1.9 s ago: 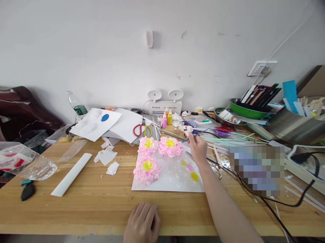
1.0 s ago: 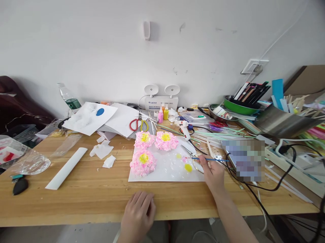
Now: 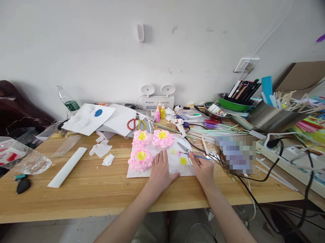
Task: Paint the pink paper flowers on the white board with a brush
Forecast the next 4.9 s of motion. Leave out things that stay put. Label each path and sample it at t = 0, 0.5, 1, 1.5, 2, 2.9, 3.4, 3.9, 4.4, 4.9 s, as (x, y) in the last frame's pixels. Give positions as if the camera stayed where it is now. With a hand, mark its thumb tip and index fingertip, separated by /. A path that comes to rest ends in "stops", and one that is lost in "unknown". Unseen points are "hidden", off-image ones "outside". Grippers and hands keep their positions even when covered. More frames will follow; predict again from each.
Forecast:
thin blue paintbrush: (196, 156) (196, 155) (197, 155) (203, 153) (167, 136) (163, 136) (174, 143) (178, 148) (179, 139) (155, 125)
left hand: (177, 174)/(166, 151) (177, 174)/(166, 151) (177, 173)/(166, 150) (177, 175)/(166, 152) (149, 191)/(151, 175) (139, 198)/(146, 187) (152, 225)/(162, 201) (152, 223)/(167, 224) (150, 219)/(160, 209) (145, 209)/(153, 206)
right hand: (191, 154)/(188, 156) (194, 152)/(191, 155) (195, 152)/(192, 155) (199, 149)/(195, 151) (161, 134)/(159, 136) (157, 134)/(156, 139) (167, 140)/(166, 144) (171, 144)/(169, 147) (171, 136)/(169, 138) (146, 126)/(145, 129)

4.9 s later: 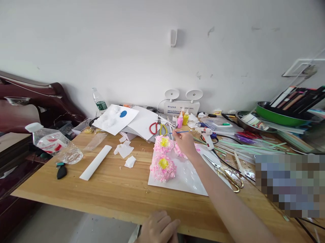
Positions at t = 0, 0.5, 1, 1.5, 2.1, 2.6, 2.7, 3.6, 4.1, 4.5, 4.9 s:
thin blue paintbrush: (182, 132) (172, 131) (168, 129) (177, 125) (213, 139) (211, 146) (207, 151) (211, 167) (200, 168) (197, 167) (197, 165)
right hand: (172, 131)/(170, 134) (168, 130)/(165, 133) (163, 130)/(161, 135) (175, 125)/(172, 128) (208, 136)/(205, 140) (204, 145)/(200, 146) (202, 149)/(198, 150) (206, 166)/(201, 165) (196, 166)/(190, 165) stops

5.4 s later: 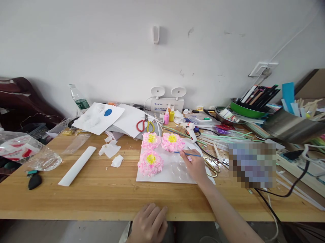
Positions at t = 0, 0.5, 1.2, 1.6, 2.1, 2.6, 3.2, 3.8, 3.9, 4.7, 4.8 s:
thin blue paintbrush: (186, 154) (205, 159) (223, 175) (223, 174) (222, 173) (220, 178) (223, 173) (221, 167) (220, 165) (211, 162) (213, 161)
left hand: (161, 214)/(168, 209) (161, 214)/(167, 209) (168, 206)/(175, 203) (169, 207)/(175, 203) (169, 206)/(175, 203) (188, 191)/(193, 186) (194, 180)/(191, 172) (190, 180)/(186, 181) stops
right hand: (181, 152)/(180, 153) (204, 156)/(199, 158) (216, 171)/(210, 174) (215, 171)/(210, 175) (216, 171)/(211, 172) (215, 174)/(210, 174) (217, 169)/(212, 171) (214, 164)/(211, 167) (214, 161)/(212, 168) (206, 160)/(205, 165) (206, 160)/(206, 164)

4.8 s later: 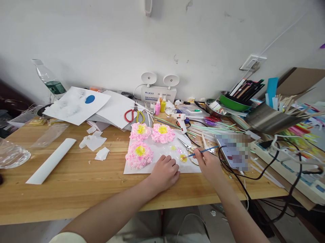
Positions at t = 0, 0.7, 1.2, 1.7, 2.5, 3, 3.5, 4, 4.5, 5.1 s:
left hand: (178, 171)/(174, 172) (178, 170)/(174, 172) (177, 170)/(174, 172) (178, 170)/(176, 167) (178, 170)/(177, 159) stops
right hand: (195, 151)/(194, 155) (194, 152)/(193, 156) (195, 152)/(194, 157) (197, 152)/(194, 156) (198, 152)/(195, 156) (196, 152)/(194, 155) (194, 152)/(192, 154) (194, 151)/(192, 154) (204, 150)/(199, 155) (196, 151)/(192, 154)

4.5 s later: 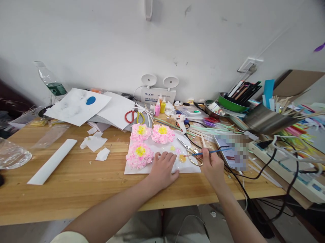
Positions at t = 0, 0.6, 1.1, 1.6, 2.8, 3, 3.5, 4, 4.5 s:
thin blue paintbrush: (206, 153) (199, 152) (200, 151) (206, 154) (204, 158) (203, 157) (205, 154) (198, 152) (198, 150)
right hand: (203, 150)/(199, 155) (195, 151)/(191, 154) (198, 149)/(195, 153) (203, 152)/(199, 156) (199, 156)/(195, 159) (199, 155)/(195, 158) (202, 150)/(197, 159) (195, 149)/(194, 159) (195, 147)/(194, 157)

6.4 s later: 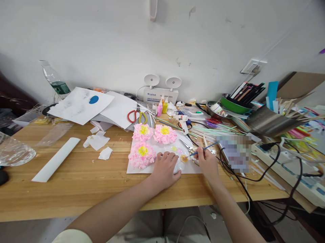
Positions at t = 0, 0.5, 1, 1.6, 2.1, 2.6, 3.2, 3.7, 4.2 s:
thin blue paintbrush: (202, 150) (203, 149) (207, 153) (205, 156) (204, 155) (206, 153) (195, 148) (196, 148) (193, 150)
right hand: (198, 146)/(196, 157) (200, 146)/(198, 156) (204, 152)/(199, 155) (202, 156)/(197, 158) (201, 154)/(196, 158) (203, 150)/(199, 157) (192, 148)/(193, 156) stops

